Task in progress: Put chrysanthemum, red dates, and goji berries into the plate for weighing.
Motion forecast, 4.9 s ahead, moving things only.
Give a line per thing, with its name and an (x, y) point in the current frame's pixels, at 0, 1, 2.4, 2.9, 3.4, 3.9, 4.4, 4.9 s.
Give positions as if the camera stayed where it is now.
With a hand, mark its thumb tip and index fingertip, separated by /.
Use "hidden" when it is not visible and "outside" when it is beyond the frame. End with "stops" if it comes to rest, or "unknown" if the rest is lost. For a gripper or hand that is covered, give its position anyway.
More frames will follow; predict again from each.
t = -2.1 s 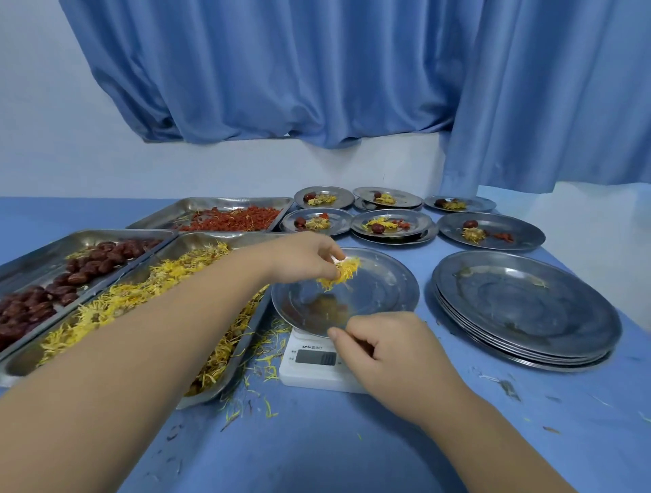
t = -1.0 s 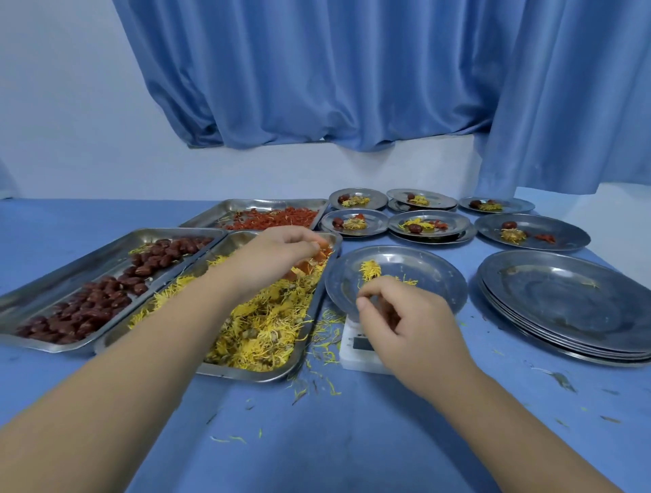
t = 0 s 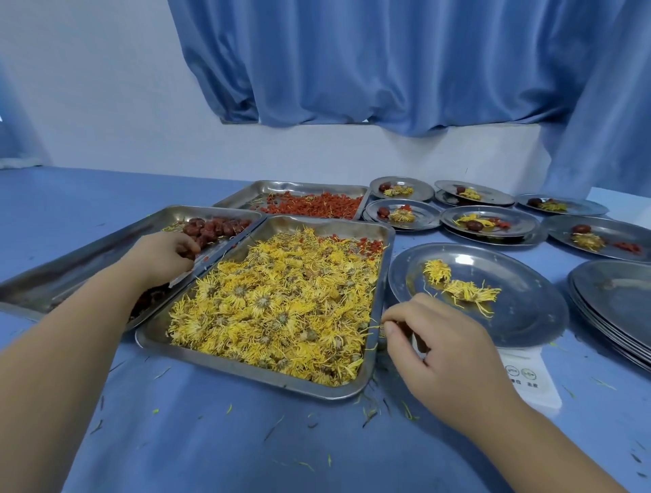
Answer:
pinch of goji berries: hidden hidden hidden hidden hidden hidden (345, 187) (450, 211)
left hand: (188, 263)/(198, 254) (456, 279)/(429, 282) (332, 194)/(326, 204) (332, 219)/(334, 222) (327, 206)/(342, 210) (338, 210)/(343, 208) (346, 194)/(352, 189) (449, 215)/(464, 209)
right hand: (392, 321)/(383, 332) (551, 267)/(554, 273) (456, 190)/(452, 193) (464, 188)/(459, 194) (465, 186)/(460, 194) (469, 184)/(463, 192) (483, 174)/(477, 181) (568, 107)/(559, 115)

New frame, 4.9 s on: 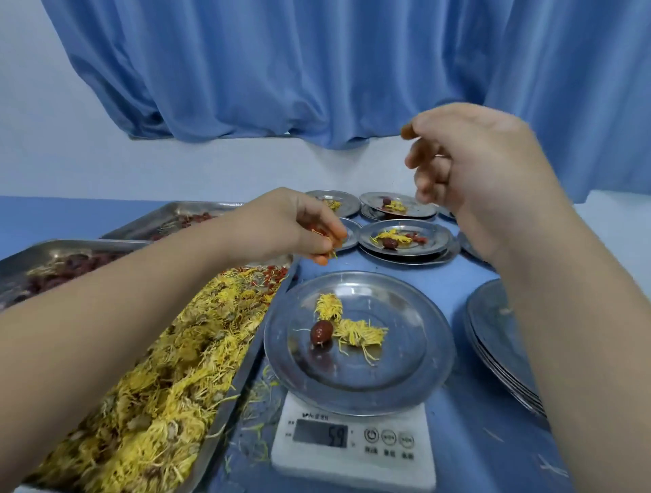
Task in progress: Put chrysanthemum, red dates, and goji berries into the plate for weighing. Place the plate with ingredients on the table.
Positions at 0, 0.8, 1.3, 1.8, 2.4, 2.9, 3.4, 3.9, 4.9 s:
round steel plate: (359, 341) (359, 341) (359, 341) (359, 341) (359, 341) (359, 341) (371, 317) (424, 224) (508, 236)
pinch of yellow chrysanthemum: (351, 328) (351, 328) (351, 328) (351, 328) (351, 328) (351, 328) (360, 313) (419, 224) (512, 236)
red date: (321, 332) (321, 332) (321, 332) (321, 332) (321, 332) (321, 332) (328, 316) (388, 223) (488, 230)
pinch of goji berries: (328, 242) (361, 381) (363, 383) (363, 383) (363, 383) (363, 383) (368, 358) (426, 248) hidden
left hand: (327, 247)/(342, 240) (349, 329)/(372, 310) (336, 318)/(354, 307) (358, 345)/(370, 312) (335, 315)/(349, 301) (269, 276)/(290, 274) (271, 269)/(288, 266) (239, 274)/(288, 260) (248, 283)/(306, 260)
right hand: (414, 126)/(403, 135) (439, 343)/(432, 354) (439, 349)/(429, 355) (428, 352)/(424, 367) (433, 351)/(432, 368) (430, 349)/(443, 359) (444, 345)/(444, 341) (504, 246)/(517, 235) (545, 247)/(548, 240)

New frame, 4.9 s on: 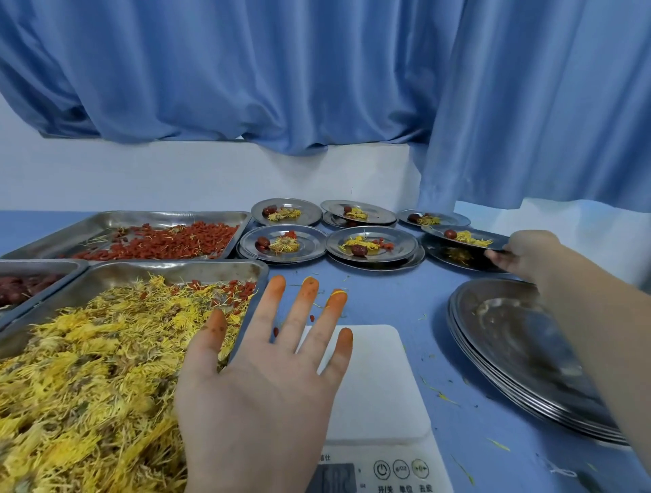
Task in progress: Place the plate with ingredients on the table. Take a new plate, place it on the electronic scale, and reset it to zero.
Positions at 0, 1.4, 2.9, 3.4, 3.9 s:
round steel plate: (468, 239) (487, 254) stops
round steel plate: (539, 346) (557, 335) (372, 372) (358, 374) (355, 374)
pinch of yellow chrysanthemum: (471, 239) (479, 253) stops
red date: (450, 234) (462, 247) stops
left hand: (225, 303)/(293, 271) (281, 299)/(332, 302) (213, 296)/(252, 281) (226, 295)/(262, 285) (228, 298)/(261, 290)
right hand: (501, 248)/(503, 241) (517, 398)/(506, 374) (457, 399)/(443, 414) (422, 437)/(416, 397) outside/(416, 478)

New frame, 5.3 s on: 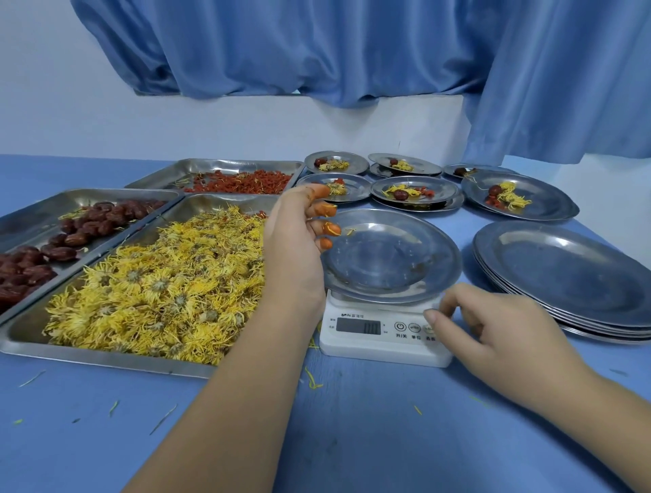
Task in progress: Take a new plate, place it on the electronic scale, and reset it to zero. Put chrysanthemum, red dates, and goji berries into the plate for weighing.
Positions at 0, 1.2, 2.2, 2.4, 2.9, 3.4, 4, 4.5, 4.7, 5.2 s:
pinch of yellow chrysanthemum: hidden hidden (242, 223) (237, 222) (234, 220) (244, 222) (263, 190) (383, 263) (399, 266) (399, 266)
left hand: (312, 195)/(328, 189) (244, 257)/(258, 242) (264, 189)/(266, 202) (257, 192)/(260, 202) (248, 199)/(252, 207) (266, 195)/(272, 205) (272, 174)/(284, 180) (398, 199)/(392, 229) (388, 198)/(388, 218) (222, 168)/(234, 181)
right hand: (428, 320)/(448, 328) (385, 291)/(443, 316) (398, 283)/(455, 309) (398, 284)/(455, 308) (397, 285)/(455, 310) (399, 283)/(458, 310) (338, 253)/(345, 269) (432, 241)/(433, 258) (444, 235)/(444, 255) (318, 268)/(327, 289)

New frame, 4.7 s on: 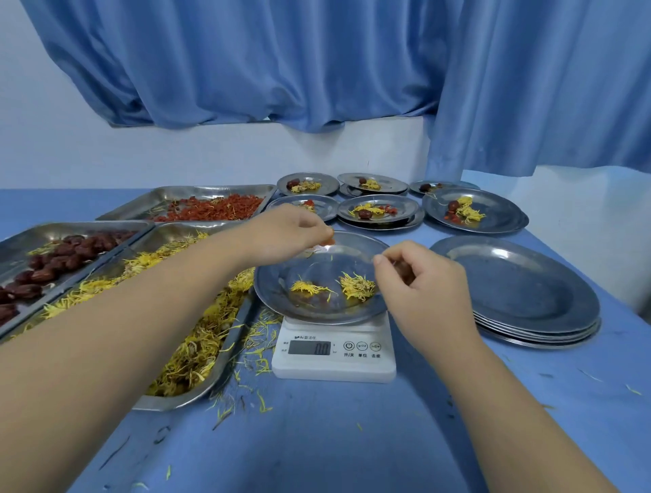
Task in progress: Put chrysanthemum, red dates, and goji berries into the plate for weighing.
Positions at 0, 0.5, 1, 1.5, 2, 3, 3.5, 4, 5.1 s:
red date: hidden hidden hidden hidden (200, 235) (312, 274) stops
left hand: (334, 225)/(337, 242) (173, 206)/(187, 216) (50, 266)/(77, 260) (59, 280)/(67, 272) (209, 239)/(221, 224) (222, 220)/(233, 202) (213, 206)/(219, 206) (233, 218)/(249, 224) (244, 203)/(250, 195)
right hand: (380, 258)/(380, 277) (256, 299)/(268, 317) (233, 308)/(238, 321) (237, 308)/(242, 321) (350, 241)/(339, 250) (338, 152)/(318, 187) (310, 176)/(304, 194) (312, 176)/(307, 193) (323, 159)/(322, 182)

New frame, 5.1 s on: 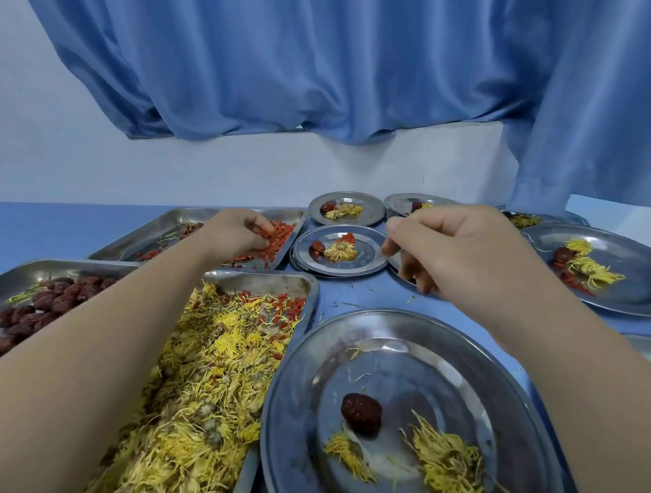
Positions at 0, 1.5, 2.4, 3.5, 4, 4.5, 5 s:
pinch of yellow chrysanthemum: (435, 456) (435, 456) (435, 456) (435, 456) (435, 456) (435, 456) (442, 445)
red date: (361, 414) (361, 414) (361, 414) (361, 414) (361, 414) (361, 414) (368, 398)
pinch of goji berries: (261, 232) (409, 400) (404, 400) (404, 400) (404, 400) (404, 400) (404, 389)
left hand: (264, 246)/(272, 236) (419, 307)/(430, 319) (367, 319)/(386, 304) (344, 340)/(360, 346) (372, 366)/(391, 318) (225, 350)/(257, 354) (201, 343)/(247, 343)
right hand: (388, 214)/(384, 252) outside outside outside outside outside outside

